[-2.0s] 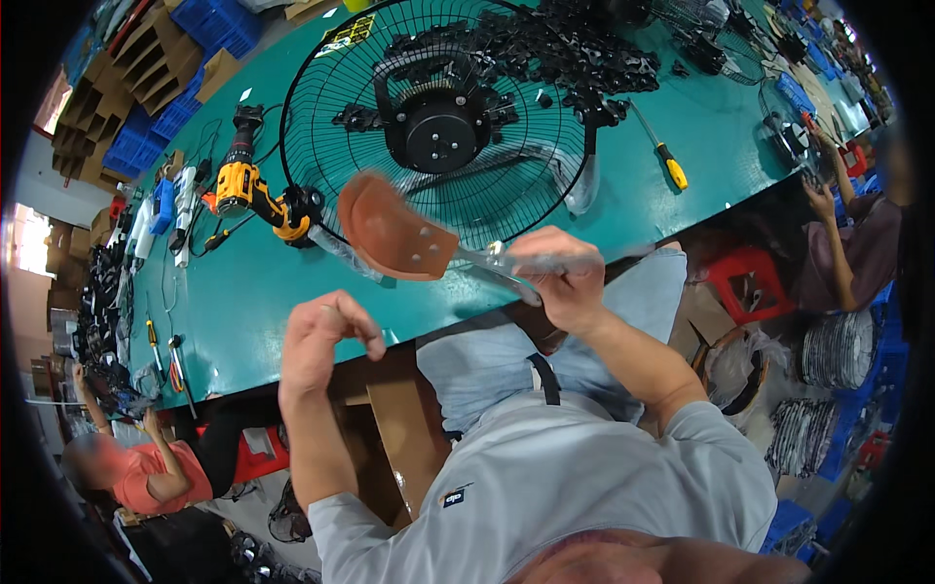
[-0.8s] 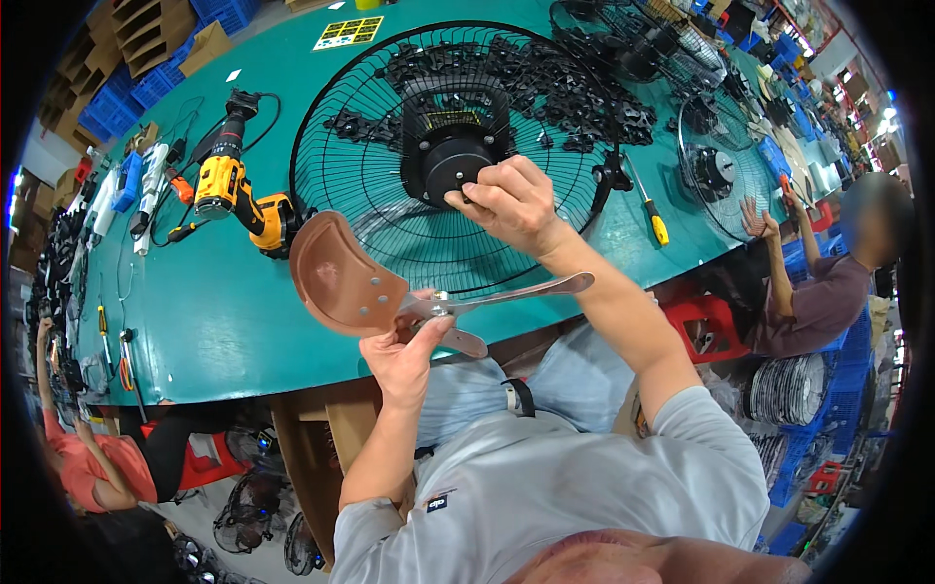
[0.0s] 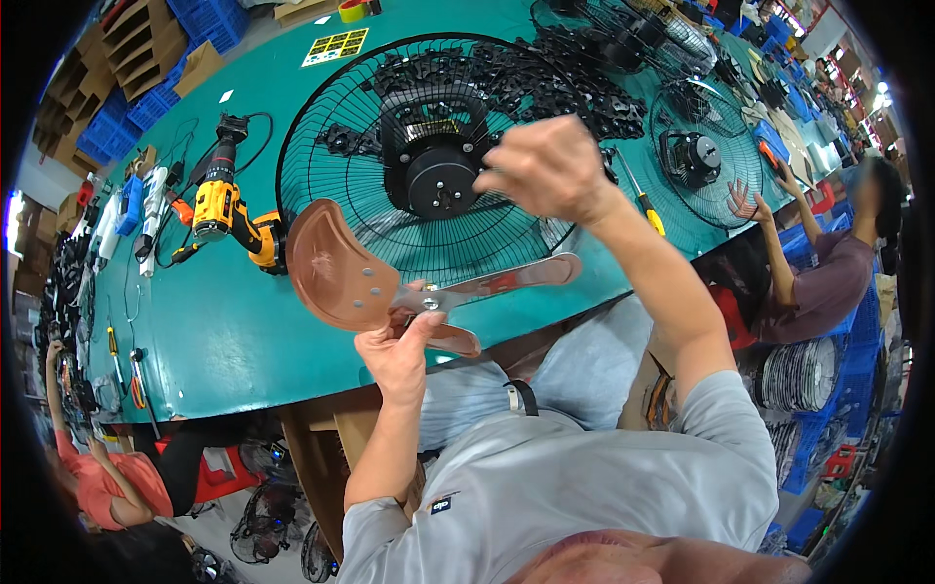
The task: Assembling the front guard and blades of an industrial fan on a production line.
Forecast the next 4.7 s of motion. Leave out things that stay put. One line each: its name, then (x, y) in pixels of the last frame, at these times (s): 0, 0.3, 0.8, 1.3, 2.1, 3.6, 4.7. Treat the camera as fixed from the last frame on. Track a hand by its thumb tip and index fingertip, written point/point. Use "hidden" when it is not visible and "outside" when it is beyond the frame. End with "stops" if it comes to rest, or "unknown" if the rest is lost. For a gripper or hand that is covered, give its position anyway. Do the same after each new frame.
copper three-blade fan propeller: (427, 301) (444, 254) (465, 294) (455, 302) (457, 175) (407, 205) (431, 209)
black fan guard with motor and stand: (441, 172) (444, 171) (463, 220) (491, 232) (488, 238) (416, 169) (439, 165)
left hand: (440, 311)/(420, 284) (455, 264)/(442, 253) (463, 299)/(442, 286) (465, 308)/(436, 291) (435, 231)/(417, 205) (345, 307)/(335, 291) (384, 305)/(359, 287)
right hand: (486, 176)/(499, 156) (504, 45)/(483, 40) (579, 185)/(535, 123) (582, 259)/(563, 175) (458, 55)/(440, 55) (521, 275)/(551, 225) (639, 227)/(649, 204)

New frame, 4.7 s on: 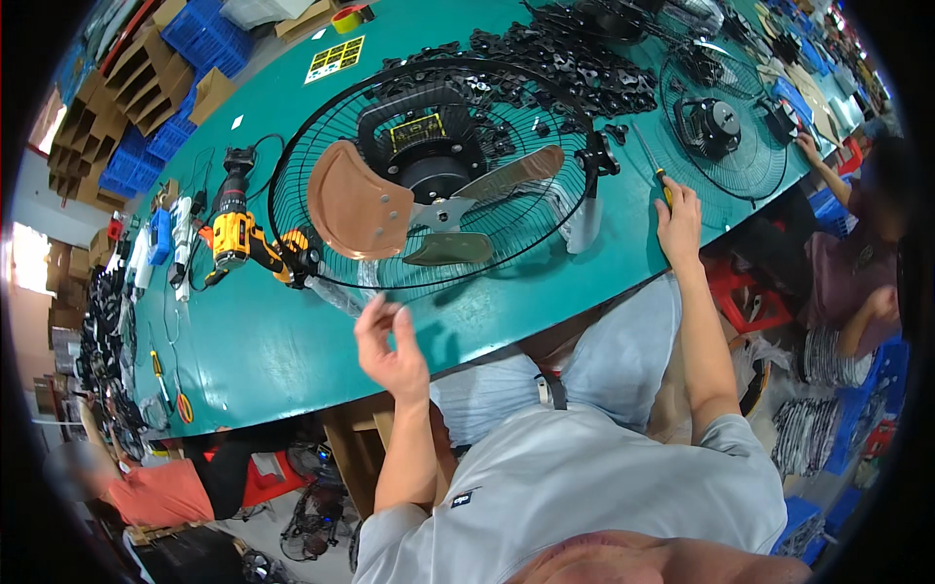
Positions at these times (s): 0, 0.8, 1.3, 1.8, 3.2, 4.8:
yellow-handled screwdriver: (660, 174) (492, 80) (435, 93) (434, 93) (399, 91) (437, 97)
left hand: (402, 311)/(376, 296) (445, 223)/(434, 215) (446, 223)/(432, 213) unknown
right hand: (662, 205)/(669, 180) outside (424, 9)/outside (415, 11)/outside (353, 17)/outside (373, 36)/outside

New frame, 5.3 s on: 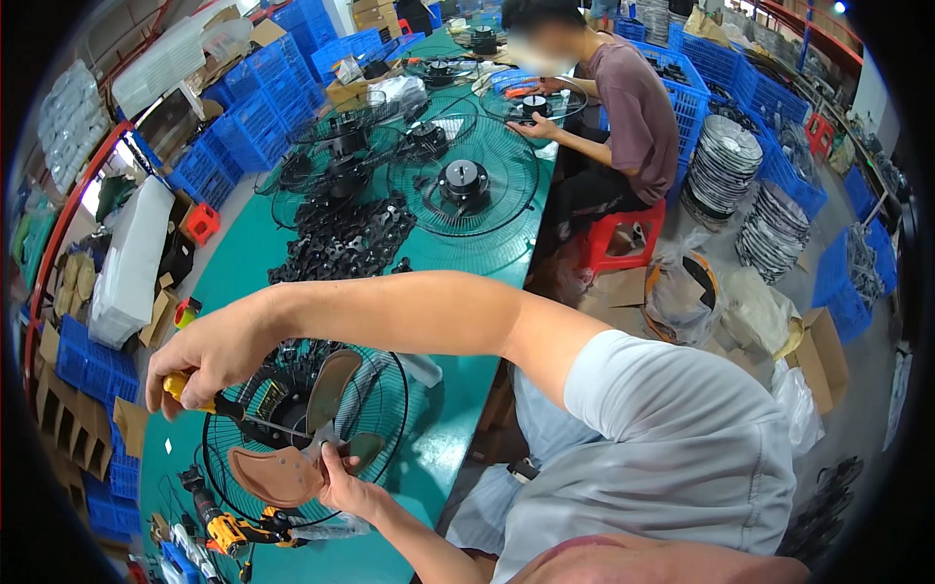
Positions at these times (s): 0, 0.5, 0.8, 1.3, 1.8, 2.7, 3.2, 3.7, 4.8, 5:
copper three-blade fan propeller: (321, 438) (317, 444) (317, 449) (276, 472) (278, 508) (277, 506) (280, 500) (297, 479) (301, 465) (305, 464)
black fan guard with motor and stand: (297, 412) (297, 412) (297, 412) (297, 412) (297, 412) (297, 412) (297, 412) (297, 412) (286, 427) (286, 429)
yellow-handled screwdriver: (226, 407) (230, 404) (238, 416) (232, 407) (228, 416) (236, 408) (242, 392) (412, 174) (432, 286) (432, 286)
left hand: (323, 449)/(323, 447) (324, 453)/(322, 449) (324, 453)/(321, 451) (337, 437)/(323, 433) (336, 430)/(323, 423) (337, 433)/(326, 427) (335, 432)/(331, 432) (348, 461)/(331, 459) (329, 534)/(323, 524) (328, 531)/(338, 523)
right hand: (187, 415)/(165, 404) (159, 421)/(166, 421) (129, 386)/(151, 408) (140, 397)/(165, 417) (138, 373)/(167, 402) (138, 364)/(171, 389) (138, 337)/(165, 362) (464, 83)/(453, 115) (409, 333)/(393, 342) (408, 337)/(396, 356)

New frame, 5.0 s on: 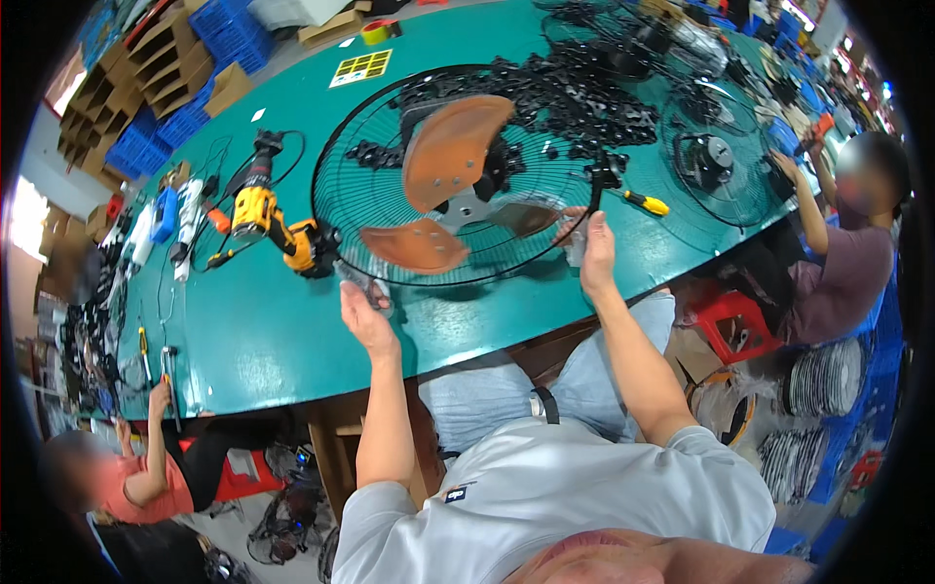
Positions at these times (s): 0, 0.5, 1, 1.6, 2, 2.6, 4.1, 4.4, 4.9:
copper three-blade fan propeller: (465, 209) (299, 315) (183, 331) hidden hidden (189, 337) stops
black fan guard with motor and stand: (476, 164) (308, 263) (210, 302) (189, 319) stops
left hand: (353, 282)/(368, 284) (251, 364)/(247, 356) (172, 360)/(191, 374) (328, 274)/(315, 280) (305, 337)/(283, 335) (412, 326)/(387, 305) (448, 337)/(426, 306) (443, 351)/(426, 315) (470, 354)/(451, 318)
right hand: (600, 212)/(570, 214) (538, 251)/(522, 245) (531, 276)/(530, 265) (502, 252)/(507, 249) (493, 244)/(493, 247) (468, 247)/(467, 235) (482, 294)/(485, 270) (504, 293)/(494, 268) (525, 295)/(513, 267)

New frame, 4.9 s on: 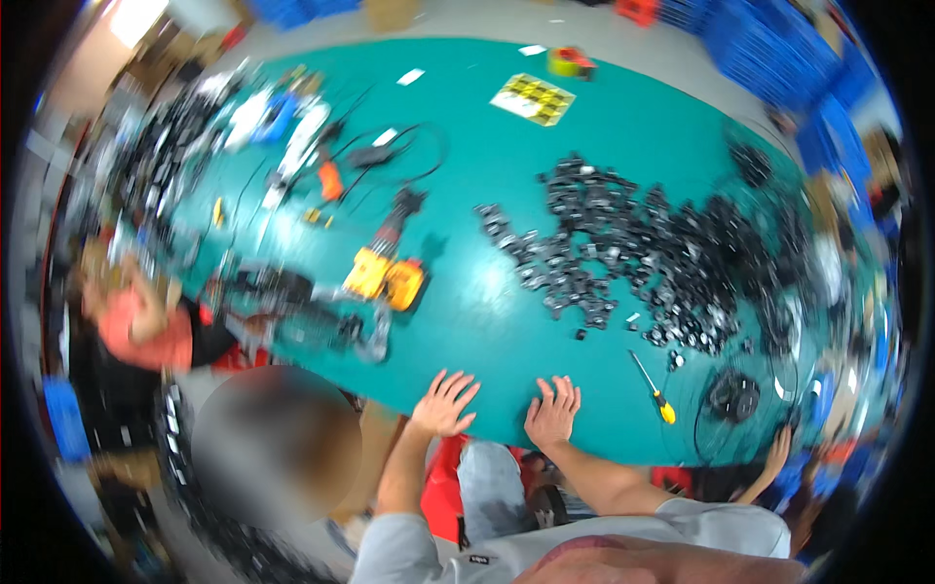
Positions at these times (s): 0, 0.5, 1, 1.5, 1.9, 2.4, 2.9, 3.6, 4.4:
left hand: (475, 413)/(480, 383) (484, 399)/(489, 372) (491, 376)/(487, 355) (431, 484)/(430, 479) (381, 555)/(387, 556) (433, 519)/(442, 517) (503, 505)/(511, 501) (555, 469)/(562, 460) (551, 492)/(556, 486)
right hand: (538, 402)/(545, 381) (548, 382)/(555, 360) (563, 367)/(571, 345) (573, 354)/(579, 331) (569, 344)/(574, 330) (356, 416)/(363, 413) (349, 402)/(354, 398) (405, 455)/(407, 447) (433, 440)/(430, 430)

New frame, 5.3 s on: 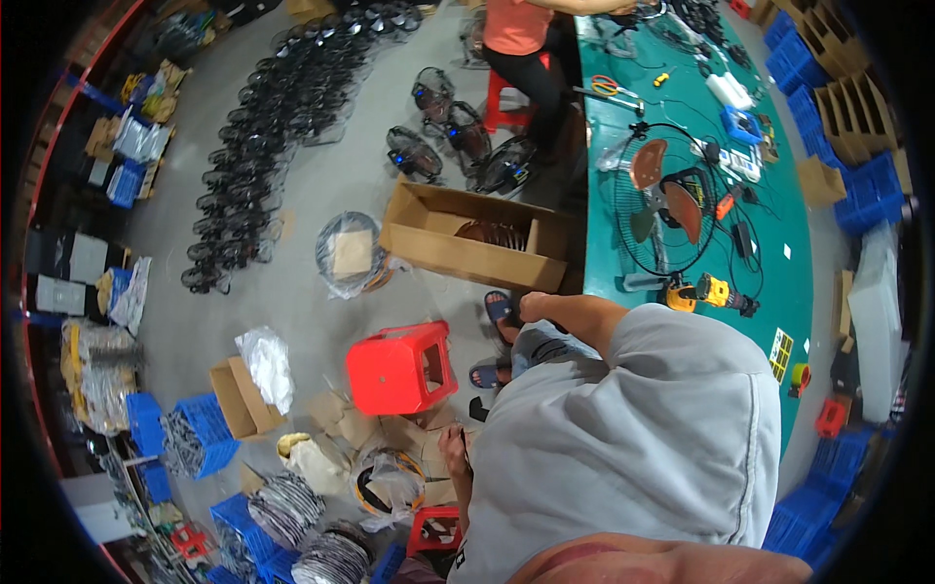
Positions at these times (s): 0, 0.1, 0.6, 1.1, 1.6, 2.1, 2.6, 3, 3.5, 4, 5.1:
left hand: (457, 430)/(464, 430) (458, 430)/(465, 431) (462, 444)/(470, 448) (464, 438)/(467, 443) (445, 425)/(452, 428) (450, 417)/(453, 424) (448, 424)/(453, 430) (455, 432)/(458, 438) (478, 414)/(481, 417) (484, 428)/(491, 431) outside
right hand: (522, 318)/(527, 316) (518, 320)/(524, 317) (393, 197)/(401, 165) (496, 291)/(500, 285) (555, 293)/(560, 285) (528, 301)/(536, 302) (529, 314)/(534, 313) (521, 314)/(525, 313) (549, 304)/(553, 306) (474, 281)/(479, 279) (402, 342)/(407, 337)

